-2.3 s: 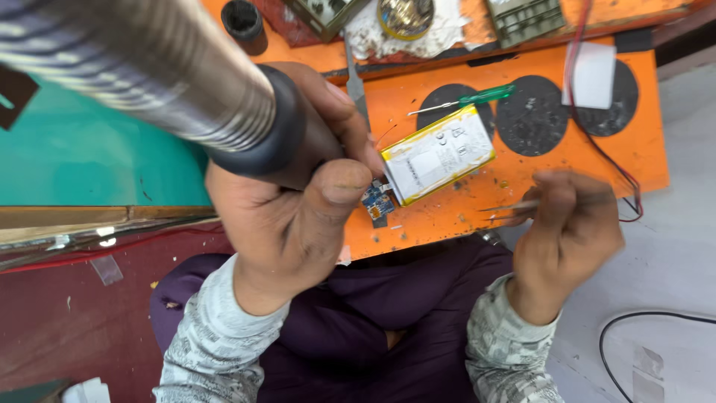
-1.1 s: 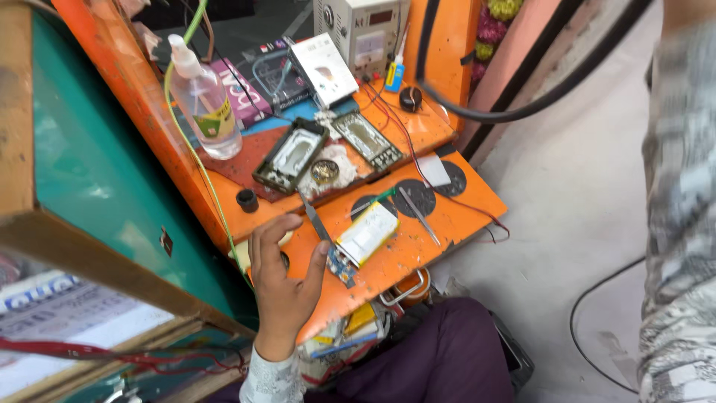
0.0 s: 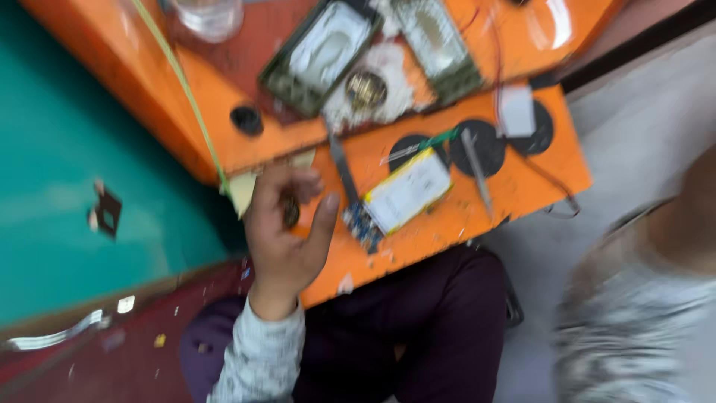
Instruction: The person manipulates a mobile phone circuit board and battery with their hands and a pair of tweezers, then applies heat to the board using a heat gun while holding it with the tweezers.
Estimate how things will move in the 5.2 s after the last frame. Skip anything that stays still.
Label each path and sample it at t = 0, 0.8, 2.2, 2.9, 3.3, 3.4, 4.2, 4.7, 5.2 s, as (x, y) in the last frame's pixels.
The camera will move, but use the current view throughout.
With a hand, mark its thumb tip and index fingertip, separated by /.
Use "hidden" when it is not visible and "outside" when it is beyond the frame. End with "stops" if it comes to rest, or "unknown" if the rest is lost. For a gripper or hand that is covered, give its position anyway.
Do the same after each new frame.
yellow-edged battery with blue circuit board: (401, 196) (408, 219) (441, 257) (424, 261) (425, 261) (425, 261) (421, 261) (421, 248) (423, 256)
left hand: (337, 197)/(313, 179) (382, 278)/(356, 189) (435, 290)/(424, 241) (408, 275)/(422, 244) (406, 271)/(417, 244) (406, 272)/(417, 243) (407, 268)/(416, 235) (411, 273)/(429, 251) (414, 283)/(436, 267)
right hand: (541, 182)/(620, 101) (407, 249)/(401, 190) (460, 311)/(454, 222) (497, 252)/(494, 223) (482, 247)/(489, 228) (483, 250)/(488, 232) (511, 248)/(507, 214) (485, 301)/(501, 215) (470, 303)/(491, 218)

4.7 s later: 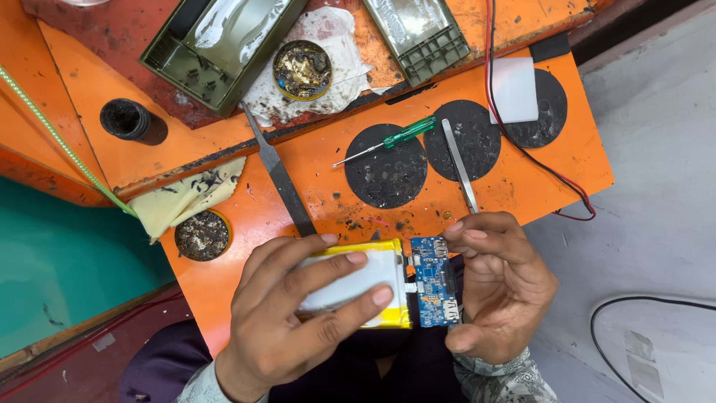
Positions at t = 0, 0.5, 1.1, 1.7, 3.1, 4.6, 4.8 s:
yellow-edged battery with blue circuit board: (375, 284) (379, 293) (381, 297) (381, 300) (379, 295) (376, 307) (375, 306)
left hand: (367, 307)/(383, 289) (370, 321)/(392, 307) (374, 324)/(396, 311) (375, 325)/(394, 311) (374, 324)/(392, 311) (374, 320)/(382, 305) (371, 318)/(379, 304)
right hand: (453, 342)/(476, 231) (437, 341)/(464, 234) (436, 339)/(457, 267) (435, 340)/(453, 272) (423, 349)/(448, 256) (428, 271)/(435, 282) (435, 264)/(433, 280)

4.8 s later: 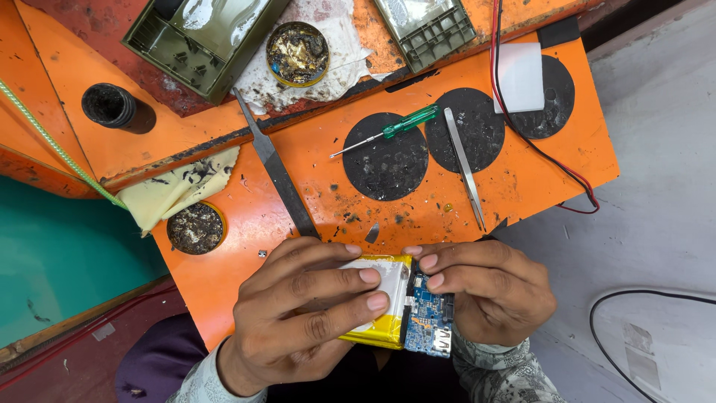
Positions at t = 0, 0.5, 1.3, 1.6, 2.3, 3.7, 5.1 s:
right hand: (438, 259)/(436, 275) (430, 280)/(470, 254) (401, 295)/(445, 266) (404, 293)/(441, 275) (410, 294)/(426, 273) (392, 313)/(429, 284) (430, 276)/(461, 281)

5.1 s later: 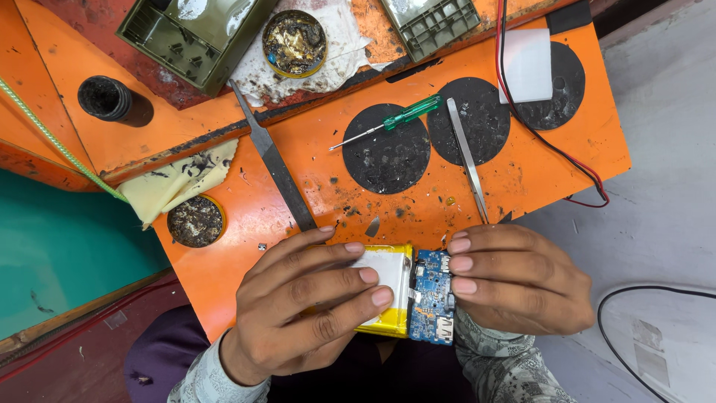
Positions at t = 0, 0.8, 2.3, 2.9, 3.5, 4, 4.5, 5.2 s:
yellow-edged battery with blue circuit board: (378, 290) (377, 291) (323, 244) (323, 238) (333, 293) (330, 295) (355, 266) (370, 250)
left hand: (367, 302)/(387, 297) (365, 304)/(386, 304) (324, 273)/(318, 215) (320, 268)/(314, 209) (311, 326)/(337, 255) (312, 327)/(326, 258) (352, 291)/(361, 284) (377, 283)/(394, 264)
right hand: (431, 271)/(463, 276) (426, 268)/(464, 276) (576, 240)/(568, 214) (530, 292)/(512, 272) (483, 304)/(480, 273) (479, 304)/(463, 269) (435, 322)/(427, 235) (417, 286)/(424, 212)

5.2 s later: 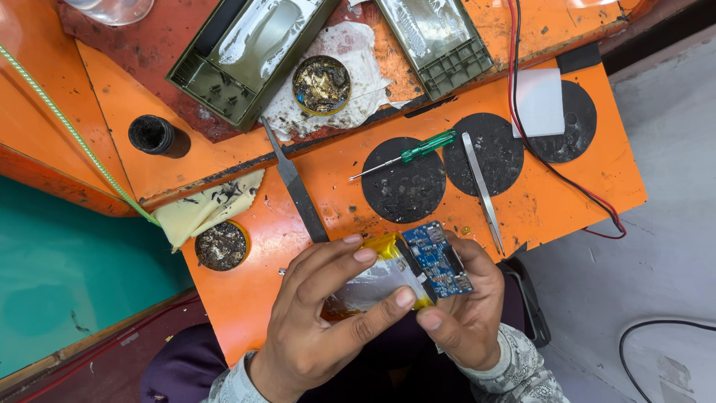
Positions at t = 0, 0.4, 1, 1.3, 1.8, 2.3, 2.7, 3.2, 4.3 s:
yellow-edged battery with blue circuit board: (386, 278) (399, 291) (390, 300) (391, 304) (398, 311) (397, 312) (391, 310) (391, 307) (402, 317)
left hand: (392, 310)/(410, 292) (395, 326)/(396, 307) (401, 326)/(386, 330) (400, 325)/(385, 336) (397, 327)/(393, 343) (385, 333)/(389, 334) (397, 328)/(385, 328) (404, 325)/(380, 320) (407, 339)/(410, 338)
right hand: (431, 313)/(437, 241) (444, 329)/(455, 267) (439, 305)/(458, 277) (447, 299)/(453, 277) (447, 312)/(460, 302) (461, 301)/(492, 264) (456, 302)/(460, 269) (474, 301)/(471, 277) (448, 331)/(450, 296)

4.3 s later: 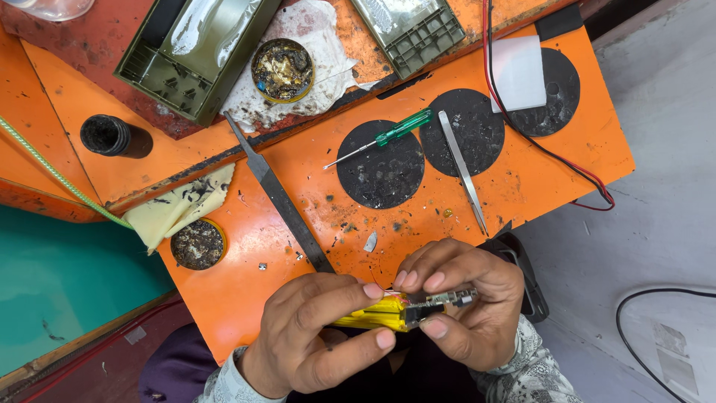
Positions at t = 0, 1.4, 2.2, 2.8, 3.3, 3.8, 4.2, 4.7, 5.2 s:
yellow-edged battery with blue circuit board: (383, 310) (389, 314) (391, 312) (390, 309) (389, 320) (376, 315) (368, 307) (360, 284) (354, 292)
left hand: (390, 331)/(388, 333) (396, 334)/(393, 336) (400, 334)/(395, 335) (398, 336)/(395, 332) (389, 327)/(388, 344) (380, 330)/(376, 344) (380, 323)/(325, 300) (321, 296)/(319, 255) (329, 298)/(319, 279)
right hand: (432, 321)/(433, 285) (436, 321)/(431, 300) (446, 319)/(441, 306) (449, 317)/(439, 293) (433, 342)/(437, 302) (407, 360)/(443, 318) (390, 322)/(395, 267) (381, 300)/(381, 246) (374, 304)/(374, 254)

